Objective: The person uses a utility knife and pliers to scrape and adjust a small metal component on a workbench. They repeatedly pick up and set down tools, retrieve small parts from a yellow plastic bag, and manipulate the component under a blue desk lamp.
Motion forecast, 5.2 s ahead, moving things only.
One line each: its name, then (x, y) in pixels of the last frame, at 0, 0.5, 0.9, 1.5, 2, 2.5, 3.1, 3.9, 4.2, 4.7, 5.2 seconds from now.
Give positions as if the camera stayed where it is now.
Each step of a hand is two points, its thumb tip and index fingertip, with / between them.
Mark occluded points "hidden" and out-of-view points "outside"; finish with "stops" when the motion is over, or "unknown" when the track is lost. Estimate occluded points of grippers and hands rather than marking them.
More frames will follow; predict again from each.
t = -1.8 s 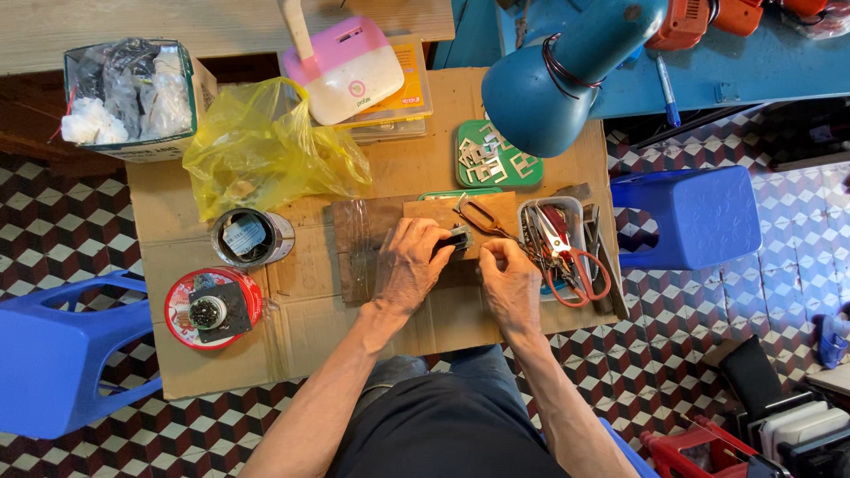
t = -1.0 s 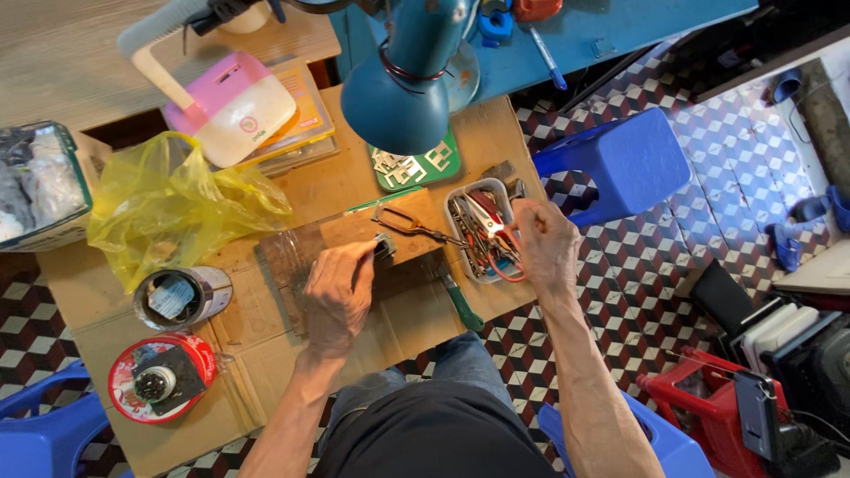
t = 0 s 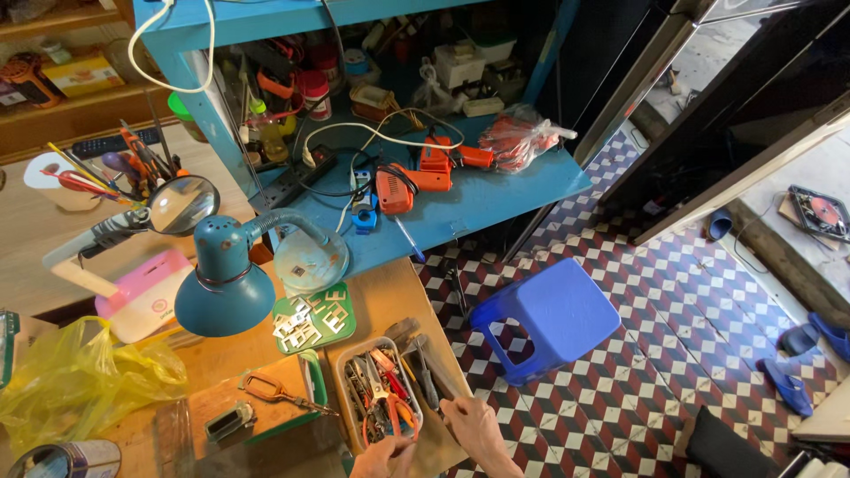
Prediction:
yellow plastic bag: (82, 382) (82, 382) (82, 382) (22, 421) outside (43, 437) (81, 443) (136, 420) (101, 415) (104, 373) (104, 373)
small thin metal strip: hidden hidden hidden hidden hidden hidden hidden hidden (93, 415) (77, 415) (184, 379)
left hand: (406, 440)/(406, 433) (414, 420)/(410, 422) outside (107, 375)/(68, 366) outside outside outside outside outside (47, 425)/(75, 408) (160, 372)/(188, 357)
right hand: (446, 407)/(451, 421) (461, 394)/(459, 374) (355, 452)/(352, 443) outside (6, 417)/outside (78, 416)/(82, 412) (94, 411)/(99, 405) (110, 419)/(116, 419) (100, 416)/(107, 419) (97, 425)/(106, 423) (203, 377)/(209, 383)

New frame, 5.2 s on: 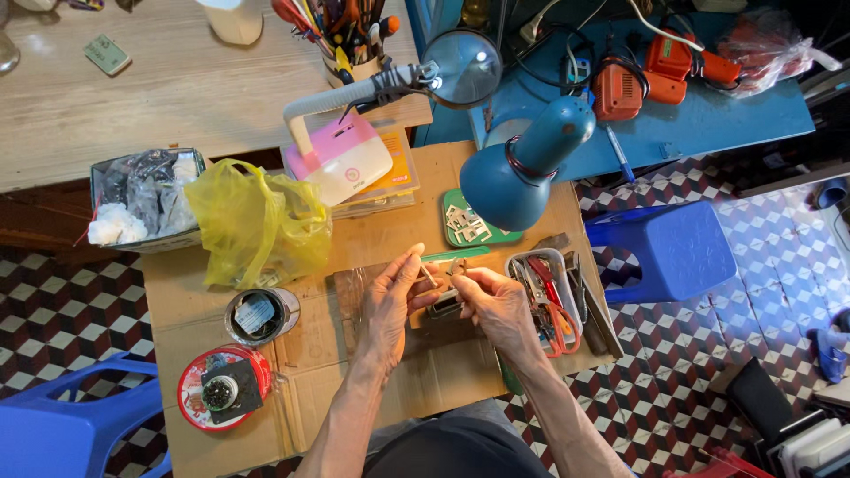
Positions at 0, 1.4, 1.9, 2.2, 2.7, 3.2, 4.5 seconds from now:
small thin metal strip: (429, 274) (481, 257) (478, 256) (473, 254) (475, 254) (477, 255) (447, 268)
left hand: (413, 263)/(422, 250) (465, 248)/(469, 234) (473, 249)/(479, 252) (462, 244)/(467, 248) (462, 243)/(466, 243) (466, 246)/(468, 246) (433, 261)/(441, 255)
right hand: (459, 279)/(451, 283) (500, 261)/(487, 259) (491, 257)/(478, 267) (500, 250)/(482, 256) (496, 253)/(482, 257) (489, 257)/(479, 261) (465, 273)/(460, 274)

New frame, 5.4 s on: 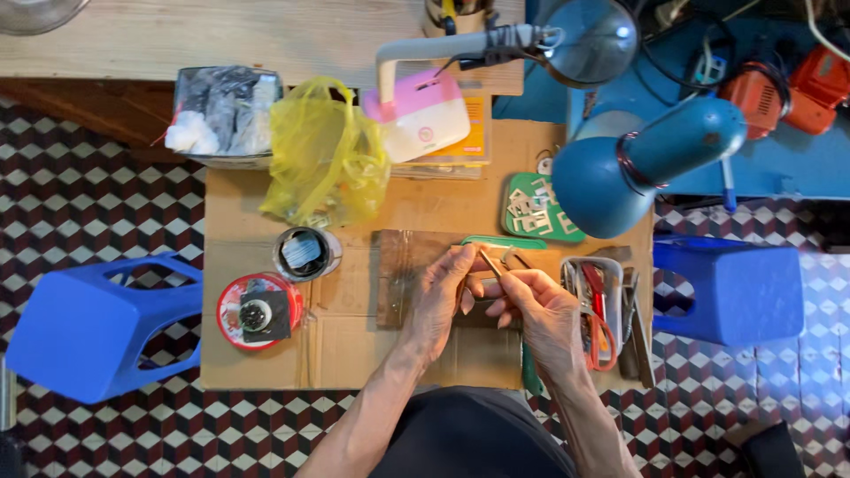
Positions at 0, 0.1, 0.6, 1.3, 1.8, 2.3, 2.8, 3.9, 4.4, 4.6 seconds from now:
small thin metal strip: (490, 263) (496, 263) (520, 262) (530, 261) (535, 268) (524, 250) (531, 245) (536, 240) stops
left hand: (465, 252)/(485, 252) (472, 252)/(493, 249) (509, 261)/(521, 248) (516, 251)/(519, 247) (493, 230)/(521, 227) (498, 227)/(522, 209) (514, 241)/(526, 226) (520, 229)/(516, 220) stops
right hand: (513, 280)/(501, 281) (516, 278)/(504, 279) (537, 278)/(523, 279) (551, 275)/(538, 267) (560, 274)/(549, 262) (522, 261)/(526, 250) (534, 261)/(533, 247) (555, 251)/(552, 241) stops

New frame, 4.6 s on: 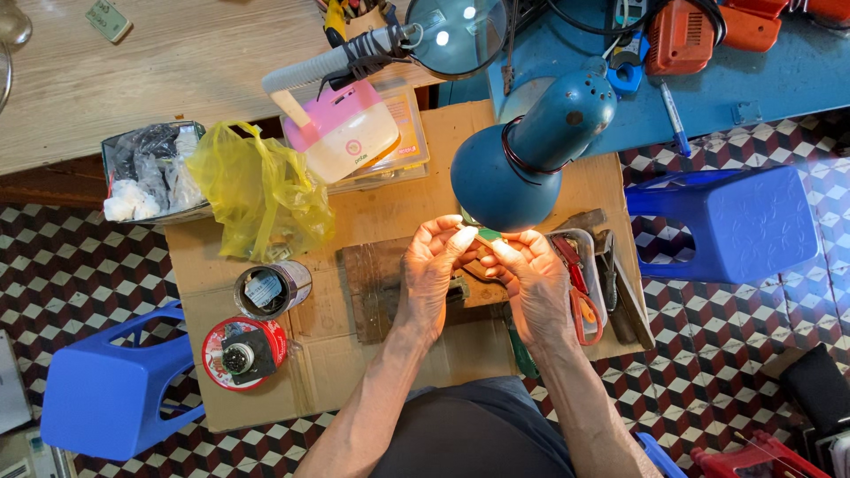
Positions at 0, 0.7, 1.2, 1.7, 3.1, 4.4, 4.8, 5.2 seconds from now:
left hand: (465, 234)/(458, 221) (464, 237)/(463, 219) (467, 238)/(466, 217) (469, 240)/(466, 220) (472, 240)/(463, 216) (464, 236)/(473, 230) (472, 241)/(478, 235) (468, 238)/(478, 236)
right hand: (502, 245)/(504, 233) (498, 251)/(505, 226) (496, 251)/(505, 229) (496, 252)/(506, 231) (488, 261)/(501, 242) (490, 258)/(489, 245) (485, 265)/(490, 246) (486, 264)/(487, 245)

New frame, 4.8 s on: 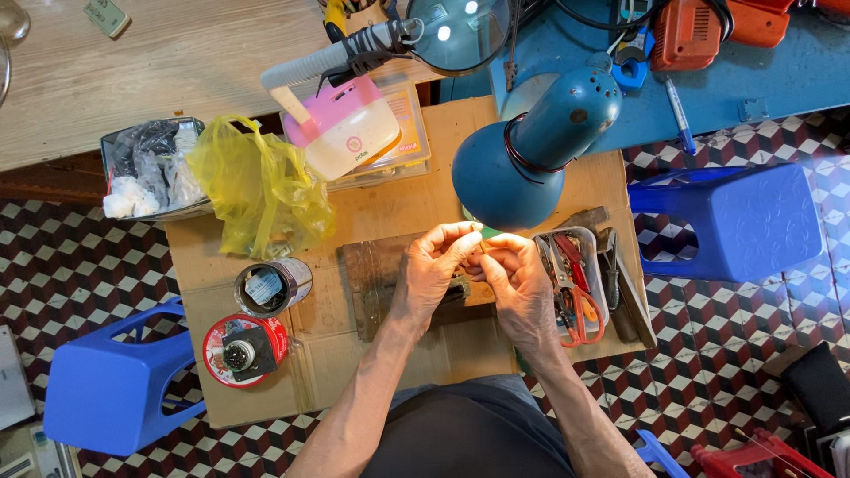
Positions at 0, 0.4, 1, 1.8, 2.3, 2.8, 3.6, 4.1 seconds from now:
small thin metal strip: (481, 247) (480, 245) (475, 243) (425, 257) (429, 258) (405, 274) (416, 281) (416, 280)
red-handled scissors: (575, 300) (575, 300) (575, 300) (575, 300) (575, 300) (584, 307) (558, 311) (552, 309)
left hand: (473, 238)/(479, 231) (469, 234)/(479, 233) (461, 233)/(470, 233) (425, 262)/(421, 260) (428, 262)/(422, 261) (396, 269)/(404, 251) (403, 264)/(405, 257) (406, 263)/(402, 256)
right hand: (486, 261)/(491, 242) (487, 261)/(488, 241) (492, 260)/(486, 238) (549, 267)/(533, 269) (524, 282)/(526, 276) (537, 294)/(532, 288) (582, 299)/(564, 295) (565, 295)/(546, 292)

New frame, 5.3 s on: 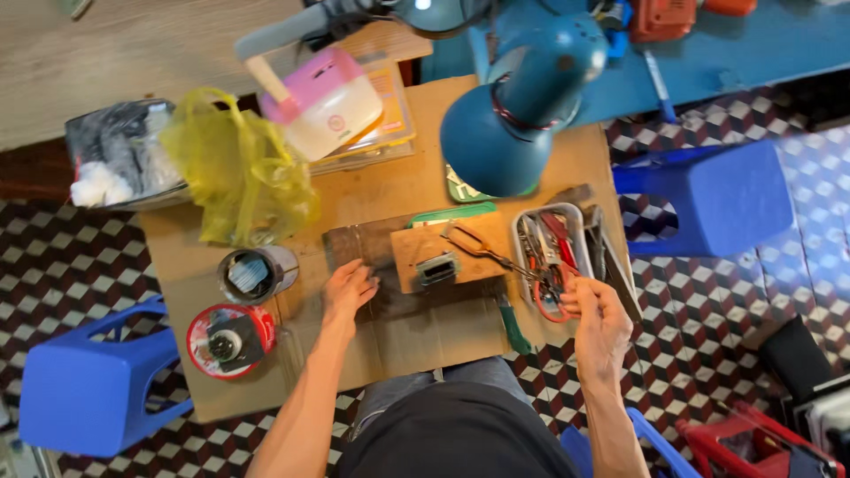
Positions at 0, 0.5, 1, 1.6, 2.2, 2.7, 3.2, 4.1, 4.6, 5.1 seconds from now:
yellow plastic bag: (243, 170) (243, 170) (228, 175) (256, 228) (270, 246) (278, 247) (281, 246) (277, 239) (286, 233) (311, 228)
left hand: (362, 271)/(360, 262) (327, 260)/(322, 255) (200, 140)/(198, 151) (94, 278)/(90, 235) (74, 284)/(65, 235) (91, 281)/(76, 233) (101, 290)/(81, 242) (115, 278)/(90, 228) (101, 285)/(85, 232) (127, 259)/(109, 213)
right hand: (582, 283)/(570, 281) (450, 276)/(436, 279) (303, 281)/(298, 271) (260, 250)/(258, 247) (266, 238)/(266, 233) (268, 242)/(270, 231) (288, 235)/(288, 220) (275, 237)/(286, 219) (321, 201)/(327, 213) (338, 213)/(318, 200)

